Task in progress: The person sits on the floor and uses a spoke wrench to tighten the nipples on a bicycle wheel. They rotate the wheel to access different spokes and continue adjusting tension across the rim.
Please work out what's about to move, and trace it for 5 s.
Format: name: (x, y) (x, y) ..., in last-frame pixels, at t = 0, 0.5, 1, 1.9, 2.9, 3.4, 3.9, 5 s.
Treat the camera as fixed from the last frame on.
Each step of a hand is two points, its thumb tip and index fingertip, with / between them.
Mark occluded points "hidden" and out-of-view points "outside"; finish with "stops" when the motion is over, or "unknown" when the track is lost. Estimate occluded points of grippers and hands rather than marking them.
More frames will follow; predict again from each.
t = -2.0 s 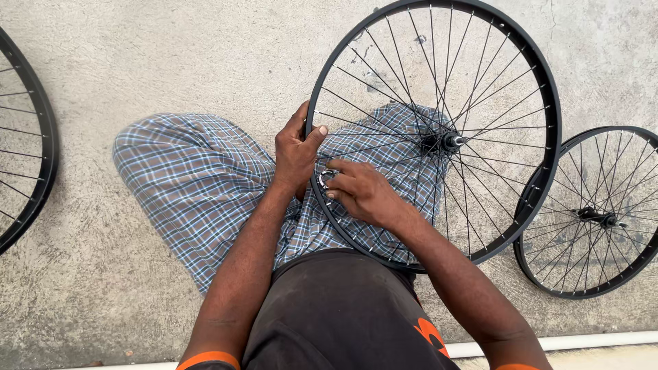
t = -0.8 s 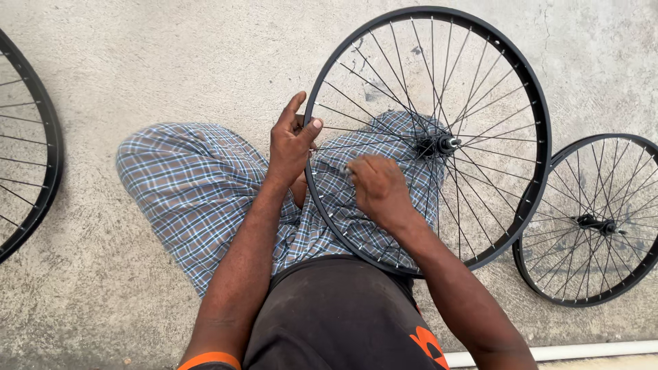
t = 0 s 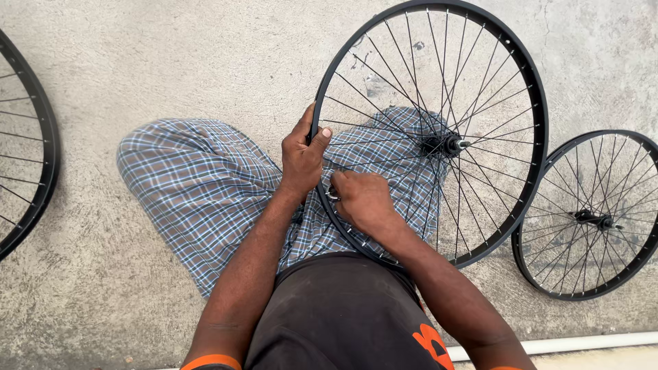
round metal spoke wrench: (333, 192) (332, 194) (331, 193) (335, 171) (319, 183) (324, 186) (322, 183) (335, 182)
left hand: (333, 122)/(318, 93) (332, 126)/(318, 95) (330, 126)/(318, 97) (325, 116)/(315, 90) (318, 125)/(308, 98) (320, 124)/(309, 96) (321, 124)/(310, 93) (337, 127)/(320, 95)
right hand: (337, 198)/(338, 183) (340, 196)/(338, 186) (340, 193)/(338, 183) (338, 182)/(335, 173) (325, 202)/(325, 186) (325, 199)/(323, 177) (323, 198)/(322, 180) (341, 196)/(335, 185)

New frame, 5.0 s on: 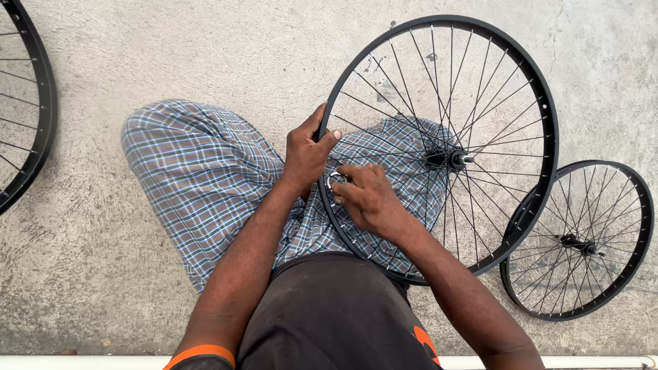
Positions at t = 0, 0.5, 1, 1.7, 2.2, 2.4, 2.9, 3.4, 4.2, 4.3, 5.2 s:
round metal spoke wrench: (336, 182) (332, 181) (336, 177) (347, 181) (334, 185) (329, 184) (334, 189) (330, 187) (350, 157) (353, 176) (338, 186)
left hand: (344, 127)/(331, 93) (344, 124)/(332, 89) (346, 121)/(335, 87) (341, 113)/(330, 85) (337, 117)/(327, 88) (335, 115)/(329, 85) (339, 118)/(330, 88) (339, 116)/(329, 86) (340, 102)/(331, 76) (338, 119)/(326, 88) (341, 122)/(332, 88)
right hand: (341, 197)/(336, 185) (335, 181)/(337, 173) (336, 189)/(332, 166) (350, 184)/(347, 177) (329, 199)/(328, 187) (330, 194)/(331, 184) (335, 199)/(337, 184) (331, 192)/(331, 178) (344, 162)/(349, 154) (350, 177)/(353, 171) (342, 195)/(338, 181)

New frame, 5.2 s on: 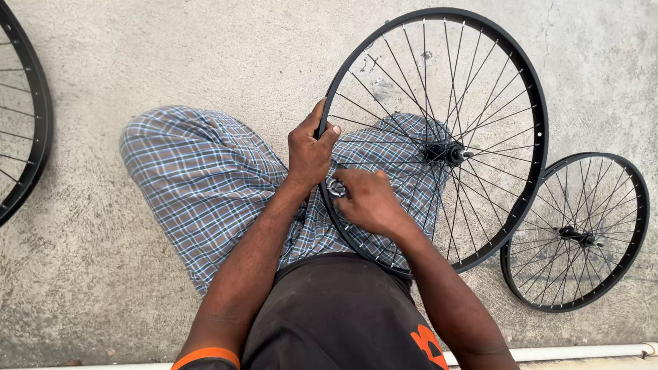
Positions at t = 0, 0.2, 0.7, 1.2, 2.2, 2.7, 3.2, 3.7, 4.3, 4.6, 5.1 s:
round metal spoke wrench: (337, 187) (340, 188) (339, 189) (341, 188) (333, 185) (335, 188) (345, 191) (337, 166) (327, 170) stops
left hand: (339, 123)/(328, 90) (342, 125)/(331, 90) (338, 126)/(329, 91) (340, 128)/(328, 94) (341, 114)/(333, 75) (343, 108)/(333, 71) (349, 112)/(339, 72) (344, 109)/(335, 71) (343, 108)/(332, 75) (343, 111)/(332, 76) (339, 113)/(331, 77)
right hand: (342, 196)/(337, 182) (345, 203)/(346, 196) (344, 202)/(344, 195) (337, 204)/(342, 186) (331, 190)/(331, 185) (333, 187)/(336, 179) (342, 201)/(337, 184) (337, 174)/(335, 162) (325, 169)/(321, 161) (326, 176)/(329, 163) (321, 183)/(326, 164)

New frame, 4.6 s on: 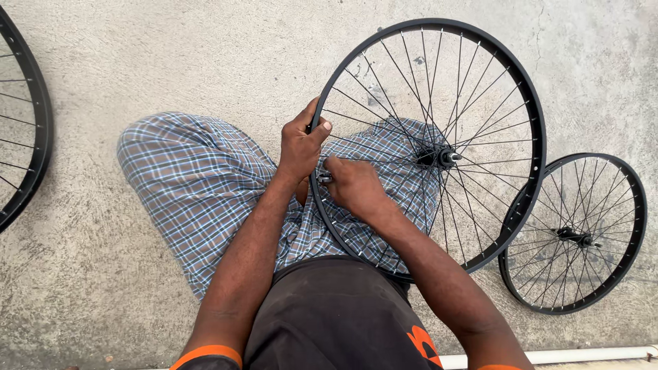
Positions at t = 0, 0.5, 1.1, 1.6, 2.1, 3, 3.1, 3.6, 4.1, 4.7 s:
round metal spoke wrench: (325, 178) (326, 178) (321, 180) (329, 178) (327, 181) (331, 180) (333, 170) (343, 187) (327, 193) (326, 192)
right hand: (322, 180)/(325, 167) (317, 187)/(322, 168) (322, 177)/(325, 171) (318, 186)/(325, 169) (321, 194)/(324, 177) (325, 195)/(330, 189) (326, 183)/(333, 175) (339, 189)/(340, 185) (327, 208)/(325, 191) (317, 203)/(311, 188)

